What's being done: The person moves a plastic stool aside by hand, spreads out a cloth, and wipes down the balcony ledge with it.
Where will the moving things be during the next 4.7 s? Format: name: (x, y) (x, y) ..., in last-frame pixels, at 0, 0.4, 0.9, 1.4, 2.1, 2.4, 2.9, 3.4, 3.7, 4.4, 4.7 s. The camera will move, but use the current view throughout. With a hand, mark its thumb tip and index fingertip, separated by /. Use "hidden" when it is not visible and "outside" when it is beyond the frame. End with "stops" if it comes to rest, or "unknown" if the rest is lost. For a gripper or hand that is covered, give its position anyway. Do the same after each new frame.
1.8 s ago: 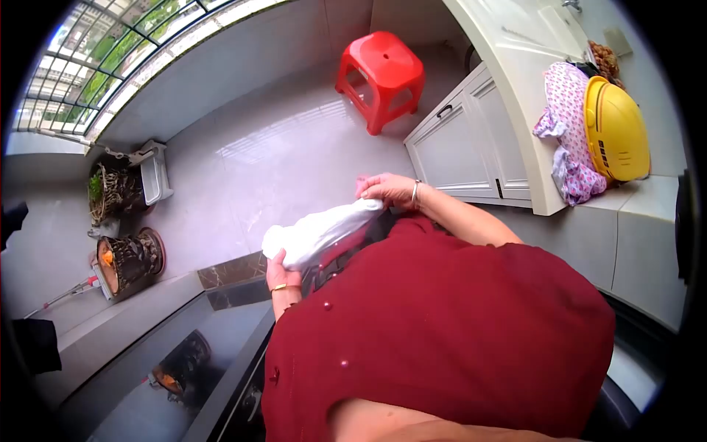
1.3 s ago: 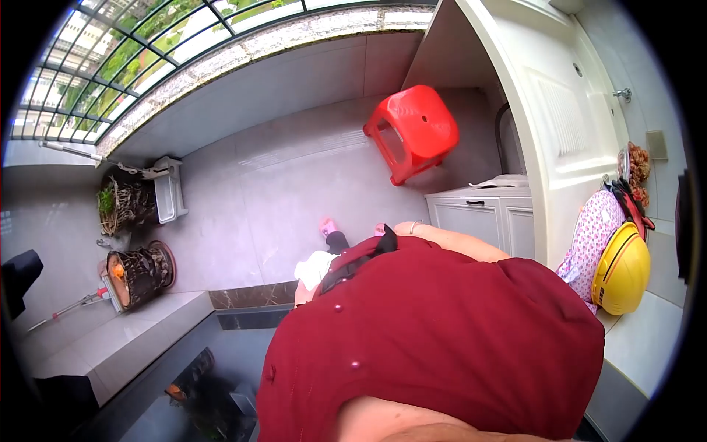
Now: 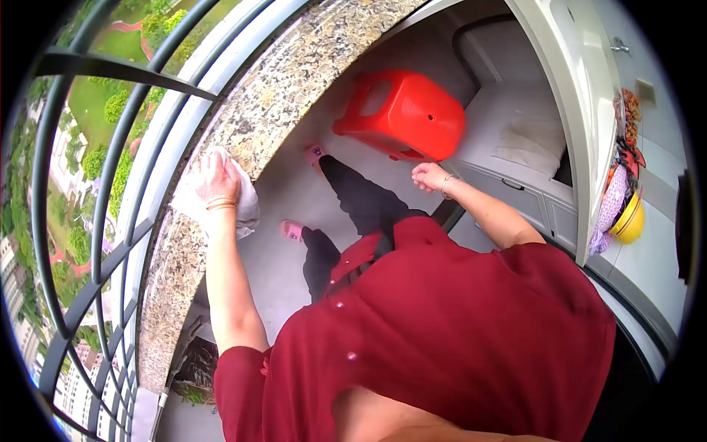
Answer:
white cloth: (236, 194) (238, 188) (241, 184) (232, 179) (224, 173) (199, 186) (212, 207) (221, 212) (308, 184) (354, 264) (351, 259)
red plastic stool: (402, 115) (405, 112) (403, 109) (394, 155) (372, 173) (318, 191) (343, 219) hidden hidden hidden hidden
left hand: (226, 158)/(220, 155) (225, 161)/(213, 156) (225, 164)/(214, 157) (226, 164)/(215, 159) (227, 163)/(220, 157) (227, 166)/(218, 158) (227, 169)/(218, 162) (238, 172)/(233, 165) (325, 189)/(326, 167) (332, 275)/(318, 255) (315, 281)/(314, 263)
right hand: (412, 176)/(412, 174) (423, 128)/(429, 120) (417, 130)/(431, 108) (402, 174)/(430, 168) (393, 208)/(409, 203) (392, 188)/(399, 186) (396, 162)/(396, 161) (400, 166)/(397, 161) (396, 177)/(392, 173) (369, 258)/(362, 253) (372, 258)/(354, 248)

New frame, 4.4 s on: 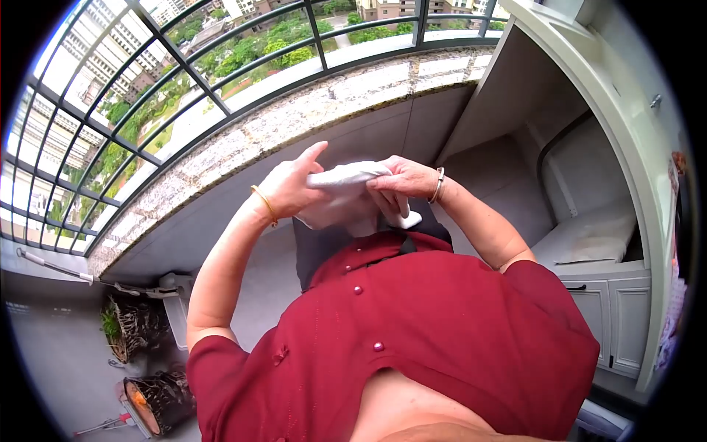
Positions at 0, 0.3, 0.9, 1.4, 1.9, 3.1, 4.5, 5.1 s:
white cloth: (351, 194) (351, 184) (318, 158) (366, 142) (329, 106) (321, 110) (362, 95) (257, 137)
left hand: (322, 191)/(323, 144) (302, 187)/(315, 169) (335, 118)/(338, 66) (327, 183)/(332, 178) (257, 76)/(244, 55) (307, 119)/(287, 106) (358, 104)/(343, 88) (237, 150)/(224, 142)
right hand: (371, 187)/(367, 193) (374, 181)/(360, 173) (333, 119)/(328, 116) (360, 80)/(352, 80) (362, 44)/(370, 25) (327, 110)/(329, 88) (368, 88)/(381, 69) (279, 152)/(273, 132)

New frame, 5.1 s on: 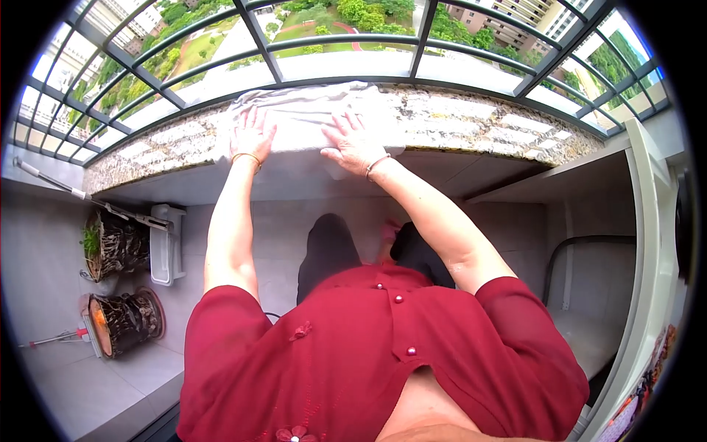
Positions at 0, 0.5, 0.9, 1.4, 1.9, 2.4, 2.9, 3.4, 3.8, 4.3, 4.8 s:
white cloth: (303, 122) (297, 128) (302, 124) (295, 122) (291, 128) (269, 134) (256, 134) (252, 128) (259, 141) (257, 131) (319, 118)
left hand: (274, 126)/(263, 109) (273, 114)/(252, 102) (275, 128)/(254, 113) (246, 111)/(232, 104) (205, 90)/(205, 93) (229, 88)/(203, 89) (219, 98)/(218, 95) (276, 98)/(270, 85) (223, 140)/(233, 117) (208, 102)/(225, 76) (242, 124)/(221, 117)
right hand: (321, 155)/(323, 125) (306, 128)/(310, 100) (331, 141)/(330, 122) (348, 127)/(358, 99) (349, 128)/(358, 102) (350, 124)/(361, 97) (345, 131)/(356, 104) (346, 131)/(357, 103) (347, 130)/(357, 102) (348, 128)/(357, 101) (356, 115)/(365, 98)

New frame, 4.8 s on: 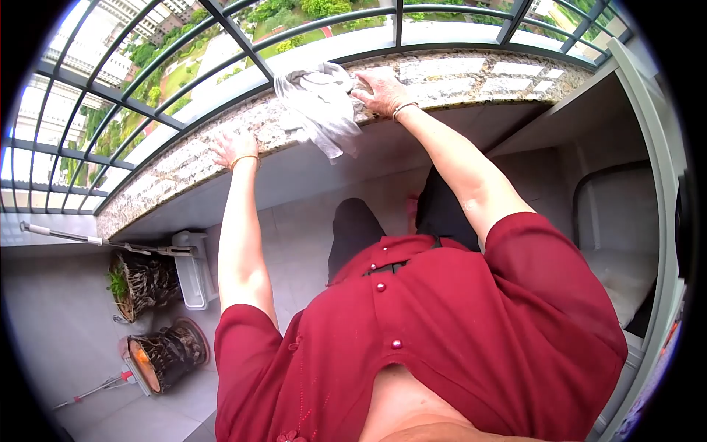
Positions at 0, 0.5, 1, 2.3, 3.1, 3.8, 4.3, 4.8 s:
white cloth: (318, 104) (325, 119) (344, 110) (462, 94) (516, 116) (462, 92) (471, 92) (455, 80)
right hand: (353, 93)/(358, 74) (282, 92)/(285, 74) (330, 69)/(323, 61) (483, 44)/(482, 37) (528, 81)/(525, 77) (423, 70)/(414, 62) (450, 27)/(456, 28) (397, 29)/(401, 30)

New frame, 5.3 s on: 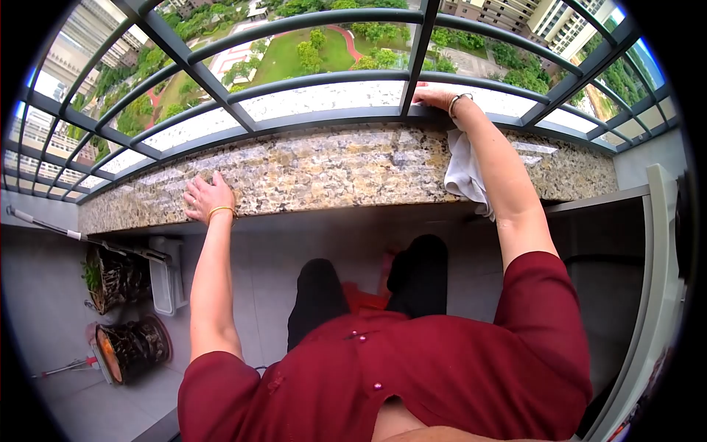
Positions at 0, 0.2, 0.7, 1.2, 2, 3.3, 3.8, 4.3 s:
white cloth: (465, 168) (470, 168) (478, 163) (475, 168) (473, 166) (439, 146) (430, 141) (392, 128)
right hand: (410, 94)/(403, 96) (429, 92)/(424, 96) (471, 92)/(473, 88) (470, 86)/(482, 84) (477, 93)/(483, 94) (349, 108)/(356, 100) (311, 116)/(311, 114) (265, 140)/(261, 118)

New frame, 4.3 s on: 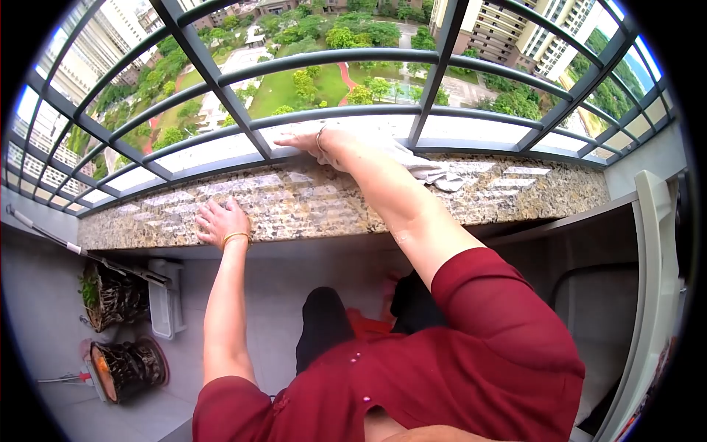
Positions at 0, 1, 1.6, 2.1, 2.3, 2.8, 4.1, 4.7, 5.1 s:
white cloth: (398, 158) (394, 177) (326, 196) (326, 196) (337, 191) (217, 197) (203, 203) stops
left hand: (229, 200)/(208, 201) (228, 199)/(208, 200) (229, 199)/(208, 200) (261, 184)/(235, 177) (360, 203)/(355, 186) (215, 208)/(205, 194) (214, 200)/(197, 189) stops
right hand: (282, 167)/(275, 146) (358, 200)/(357, 188) (318, 201)/(312, 169) (355, 213)/(360, 181) (373, 196)/(383, 170) (418, 193)/(431, 167) (421, 195)/(432, 167) unknown

